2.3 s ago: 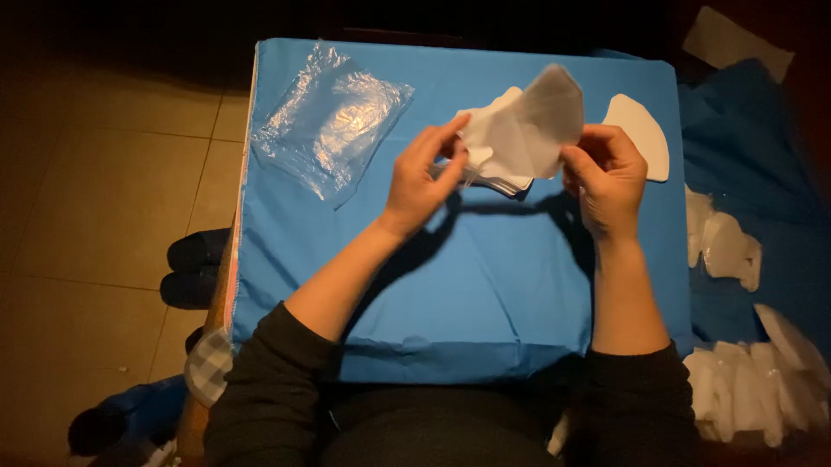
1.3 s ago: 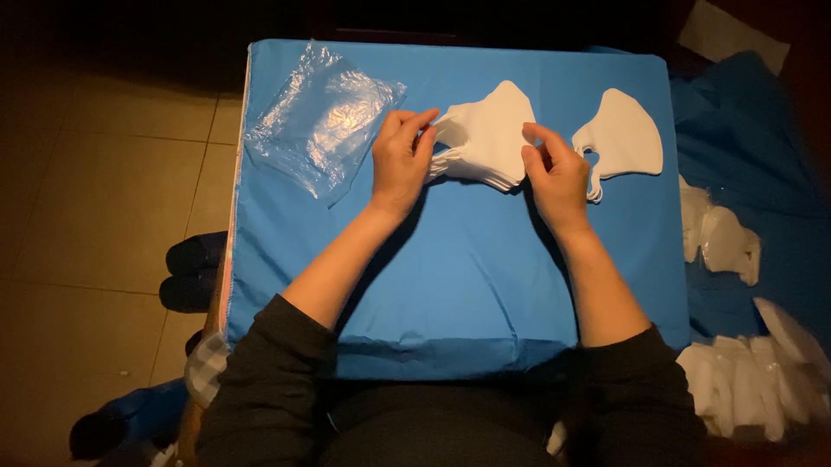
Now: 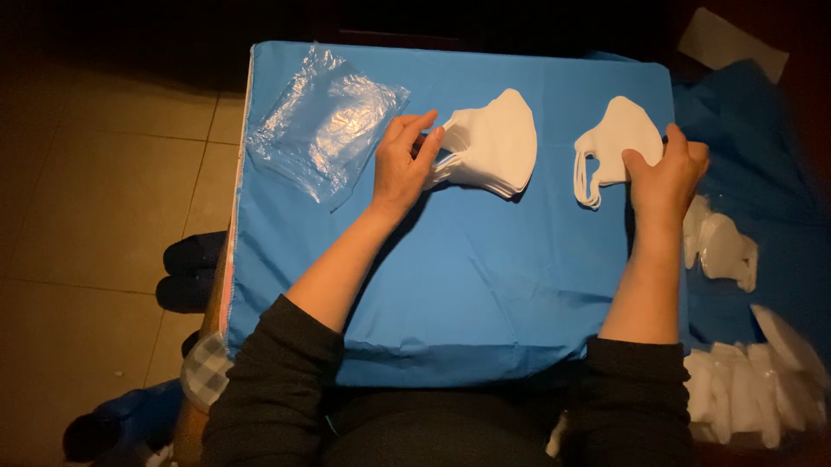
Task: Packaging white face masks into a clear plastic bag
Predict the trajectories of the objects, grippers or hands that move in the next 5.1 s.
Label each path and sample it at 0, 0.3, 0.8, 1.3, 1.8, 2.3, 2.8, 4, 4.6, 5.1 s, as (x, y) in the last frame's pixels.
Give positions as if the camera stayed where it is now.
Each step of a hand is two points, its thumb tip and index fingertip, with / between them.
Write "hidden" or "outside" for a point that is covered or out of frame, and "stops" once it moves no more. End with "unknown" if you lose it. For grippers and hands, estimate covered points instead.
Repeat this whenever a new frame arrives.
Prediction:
white folded face mask: (623, 140) (623, 140) (625, 132) (545, 130) (509, 129) (500, 137) stops
left hand: (437, 132)/(437, 115) (436, 131)/(437, 114) (438, 132)/(437, 113) (500, 181)/(485, 113) (440, 123)/(441, 96) (447, 144)/(443, 108) (439, 146)/(440, 118) (436, 133)/(437, 115) stops
right hand: (629, 155)/(672, 125) (657, 157)/(661, 131) (667, 137)/(671, 130) (582, 140)/(598, 128) (544, 143)/(558, 115) (529, 149)/(524, 128) (529, 148)/(527, 133) (634, 160)/(657, 140) (656, 157)/(659, 139) (655, 150)/(661, 138)

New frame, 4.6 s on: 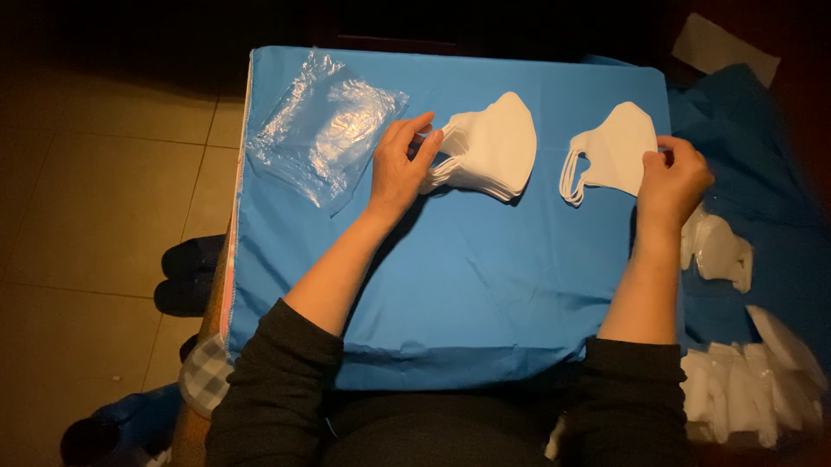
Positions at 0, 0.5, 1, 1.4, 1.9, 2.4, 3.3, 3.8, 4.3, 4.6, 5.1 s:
white folded face mask: (618, 148) (617, 145) (561, 150) (527, 129) (501, 141) (497, 141) (498, 143) (498, 143) (498, 143) (498, 143) hidden
white folded face mask: hidden hidden (625, 138) (625, 138) (625, 138) (625, 138) (615, 149) (620, 140) (586, 125) (530, 127) (506, 131)
left hand: (437, 136)/(435, 117) (435, 134)/(434, 116) (494, 211)/(484, 117) (442, 130)/(440, 96) (445, 144)/(442, 109) (434, 149)/(441, 125) (436, 138)/(435, 117) (436, 140)/(436, 118) (462, 164)/(446, 99) (471, 158)/(466, 122) (439, 134)/(437, 105)
right hand: (654, 158)/(657, 140) (653, 152)/(659, 140) (605, 149)/(618, 144) (558, 147)/(582, 113) (531, 147)/(528, 126) (526, 153)/(516, 140) (625, 167)/(666, 138) (651, 152)/(655, 145) (612, 147)/(607, 150) (552, 152)/(561, 136) (536, 152)/(551, 118)

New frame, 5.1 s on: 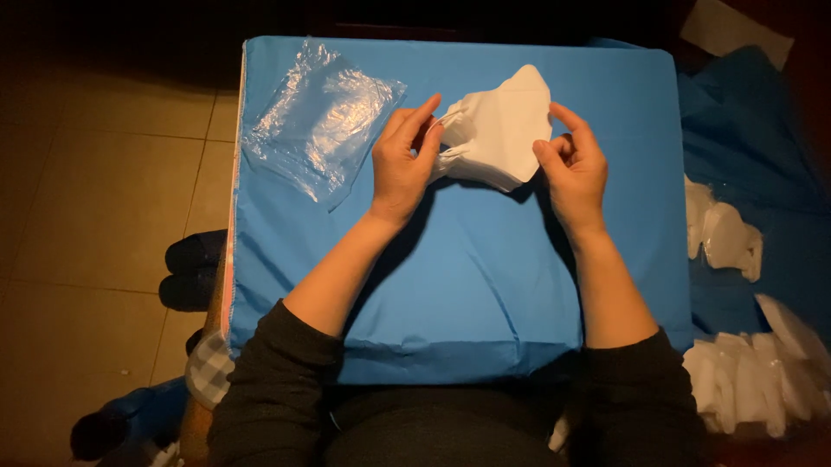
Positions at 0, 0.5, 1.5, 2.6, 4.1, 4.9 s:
stack of white face masks: (487, 158) (491, 146) (498, 152) (489, 169) (496, 174) (472, 161)
left hand: (438, 125)/(435, 95) (449, 140)/(431, 103) (496, 142)/(470, 120) (457, 190)/(473, 137) (454, 189)/(479, 137) (421, 183)/(434, 148)
right hand: (540, 142)/(555, 106) (536, 140)/(556, 112) (500, 163)/(538, 111) (497, 193)/(522, 120) (494, 192)/(531, 117) (502, 191)/(542, 114)

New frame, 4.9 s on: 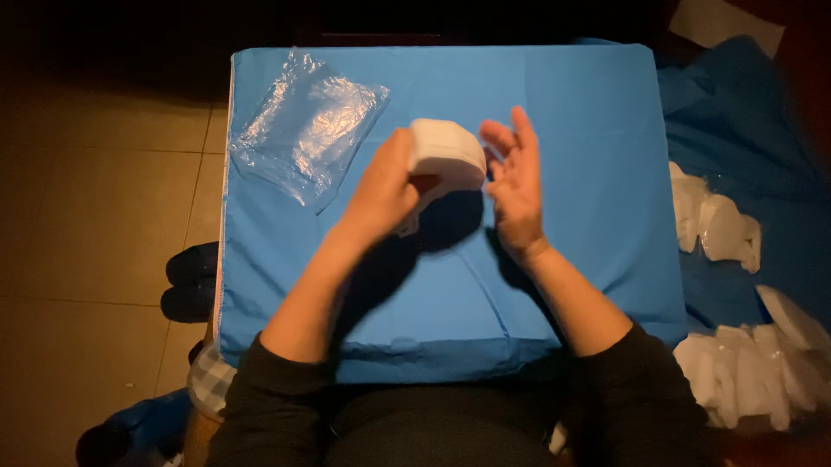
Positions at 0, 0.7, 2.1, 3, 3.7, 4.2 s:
clear plastic bag: (309, 127) (309, 127) (309, 127) (309, 128) (409, 127) (436, 133)
stack of white face masks: (439, 156) (447, 164) (471, 179) (454, 207) (455, 218) (447, 215)
left hand: (406, 184)/(417, 150) (423, 198)/(433, 154) (441, 221)/(431, 168) (270, 180)/(298, 127) (397, 144)/(400, 145) (419, 162)/(423, 153)
right hand: (485, 188)/(520, 112) (502, 164)/(484, 128) (503, 170)/(528, 102) (469, 189)/(458, 160) (473, 197)/(465, 163) (466, 201)/(454, 172)

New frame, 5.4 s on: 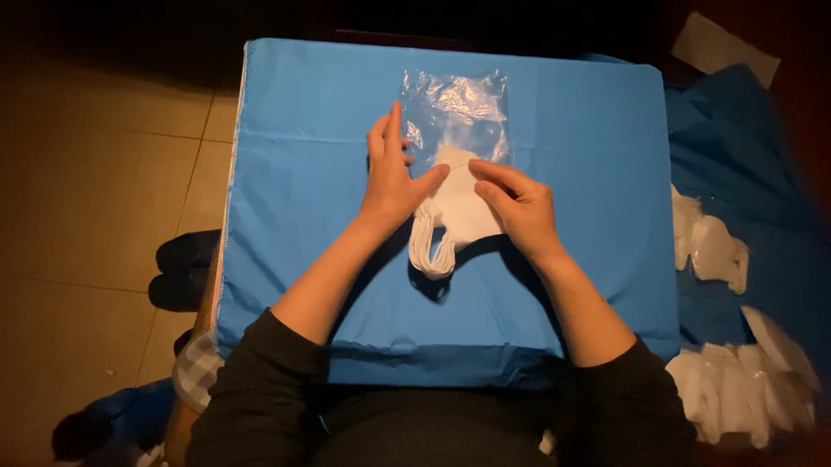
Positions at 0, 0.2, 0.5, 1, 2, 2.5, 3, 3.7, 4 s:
clear plastic bag: (454, 123) (458, 120) (456, 111) (443, 121) (433, 124) (436, 125) (439, 122) (456, 109) (460, 99)
stack of white face masks: (458, 206) (458, 205) (458, 202) (455, 199) (450, 185) (454, 170) (458, 158) (468, 143) (467, 128)
left hand: (444, 170)/(395, 104) (445, 174)/(388, 116) (448, 177)/(434, 147) (454, 188)/(454, 176) (445, 167)/(443, 177) (443, 162)/(443, 176) (445, 167)/(442, 177) (439, 164)/(446, 163) (448, 191)/(446, 145)
right hand: (478, 184)/(476, 162) (481, 182)/(480, 162) (480, 184)/(482, 164) (474, 191)/(472, 167) (483, 178)/(454, 161) (487, 169)/(454, 146) (481, 167)/(441, 139) (479, 156)/(442, 126) (482, 148)/(457, 115)

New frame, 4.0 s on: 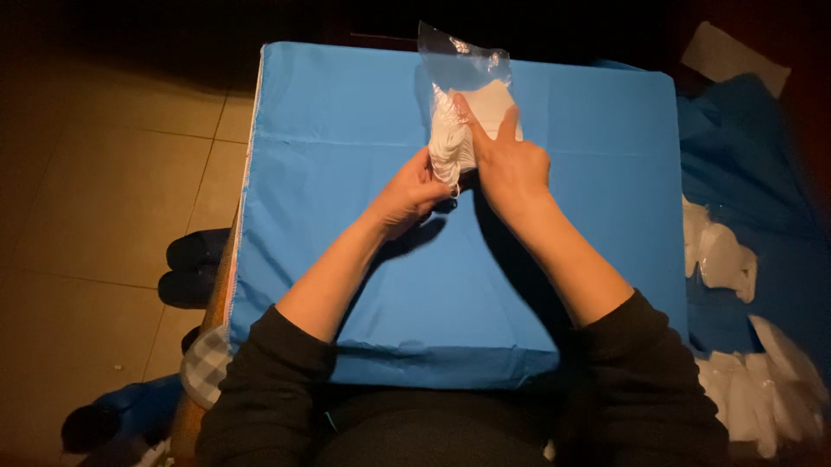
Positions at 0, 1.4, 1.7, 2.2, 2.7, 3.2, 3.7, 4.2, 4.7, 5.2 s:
clear plastic bag: (469, 99) (468, 100) (467, 101) (453, 107) (450, 110) (464, 123) stops
stack of white face masks: (475, 128) (473, 126) (474, 124) (463, 109) (457, 108) (466, 109) (469, 110) (472, 105) stops
left hand: (456, 190)/(454, 144) (442, 172)/(451, 156) (435, 155)/(447, 151) (435, 183)/(456, 175) (438, 195)/(463, 161) (455, 193)/(464, 168) (425, 181)/(409, 131) (471, 146)/(475, 106) (456, 191)/(440, 160) (440, 152)/(450, 117)
right hand: (490, 148)/(466, 115) (482, 138)/(457, 112) (482, 137)/(457, 111) (462, 130)/(437, 89) (474, 136)/(429, 86) (479, 141)/(436, 90) (499, 159)/(482, 131) (485, 152)/(481, 126) (491, 153)/(491, 126) (451, 169)/(456, 144)

